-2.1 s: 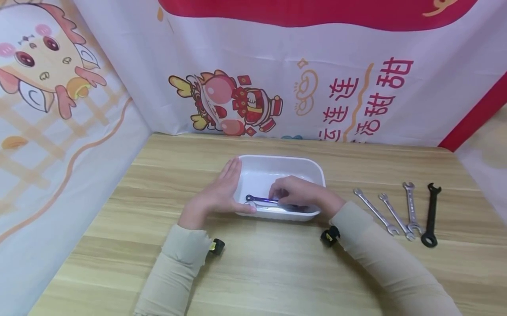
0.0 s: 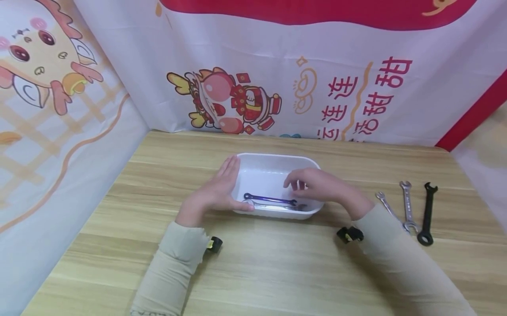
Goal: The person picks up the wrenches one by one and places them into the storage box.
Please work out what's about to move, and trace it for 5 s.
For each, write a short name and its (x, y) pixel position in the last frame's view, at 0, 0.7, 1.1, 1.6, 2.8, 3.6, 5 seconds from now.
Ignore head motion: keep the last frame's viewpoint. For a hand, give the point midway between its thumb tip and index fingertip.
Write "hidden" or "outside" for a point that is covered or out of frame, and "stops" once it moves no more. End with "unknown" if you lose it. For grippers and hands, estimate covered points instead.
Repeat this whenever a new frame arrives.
right hand: (283, 192) (300, 186) (315, 181) (340, 181) (366, 194) (362, 203) (358, 209)

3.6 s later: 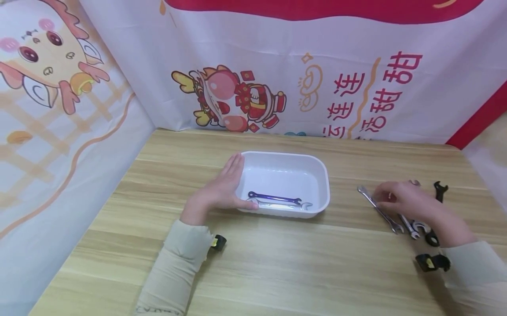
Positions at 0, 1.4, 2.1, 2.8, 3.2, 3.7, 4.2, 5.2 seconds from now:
slim silver wrench: (380, 210) (374, 208) (372, 210) (372, 211) (373, 210) (376, 205) (380, 198) (381, 193)
right hand: (369, 202) (364, 209) (363, 213) (362, 211) (362, 209) (367, 206) (371, 201) (373, 195)

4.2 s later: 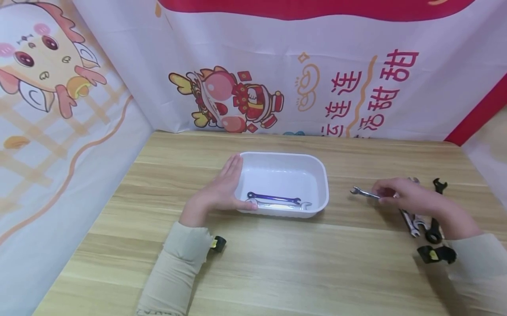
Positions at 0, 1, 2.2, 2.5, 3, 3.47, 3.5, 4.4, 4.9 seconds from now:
slim silver wrench: (379, 197) (379, 191) (363, 185) (356, 185) (346, 184) (336, 183) (335, 183) (315, 181) (301, 180)
right hand: (370, 200) (372, 193) (354, 188) (348, 187) (336, 185) (329, 184) (328, 184) (307, 182) (294, 182)

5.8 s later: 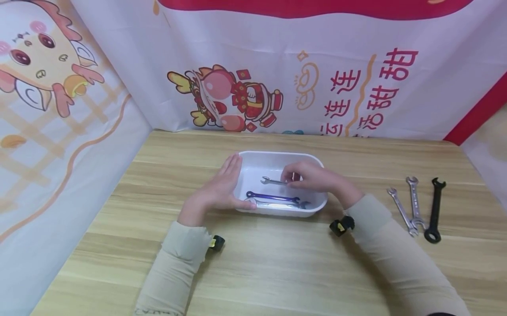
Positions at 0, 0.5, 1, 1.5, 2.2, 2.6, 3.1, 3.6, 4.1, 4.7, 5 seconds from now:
slim silver wrench: (288, 183) (286, 186) (286, 189) (287, 190) (287, 192) stops
right hand: (280, 185) (279, 188) (280, 191) (280, 193) (280, 194) (279, 194) (279, 195) (281, 192) (290, 189) (308, 185) (319, 183)

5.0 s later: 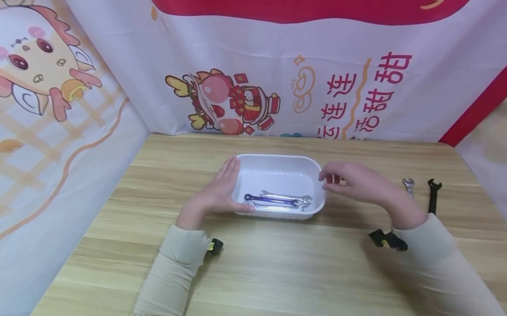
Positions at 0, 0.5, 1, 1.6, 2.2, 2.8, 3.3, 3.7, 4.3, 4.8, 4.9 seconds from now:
short silver wrench: (399, 212) (399, 212) (399, 212) (399, 212) (399, 212) (398, 213) (392, 213) (384, 207) stops
right hand: (316, 185) (340, 186) (362, 186) (384, 192) (387, 199) (388, 208) (378, 207) (370, 208) (369, 207) stops

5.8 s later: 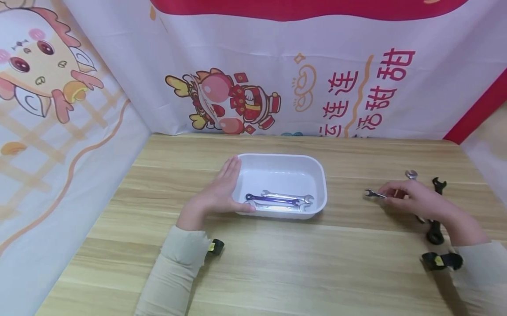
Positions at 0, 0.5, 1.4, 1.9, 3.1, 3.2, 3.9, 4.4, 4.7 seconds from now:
short silver wrench: (389, 198) (389, 195) (388, 191) (382, 189) (348, 178) (345, 177) (319, 176) (304, 177) (293, 178)
right hand: (376, 198) (377, 193) (375, 191) (370, 189) (335, 178) (331, 177) (307, 176) (290, 178) (281, 179)

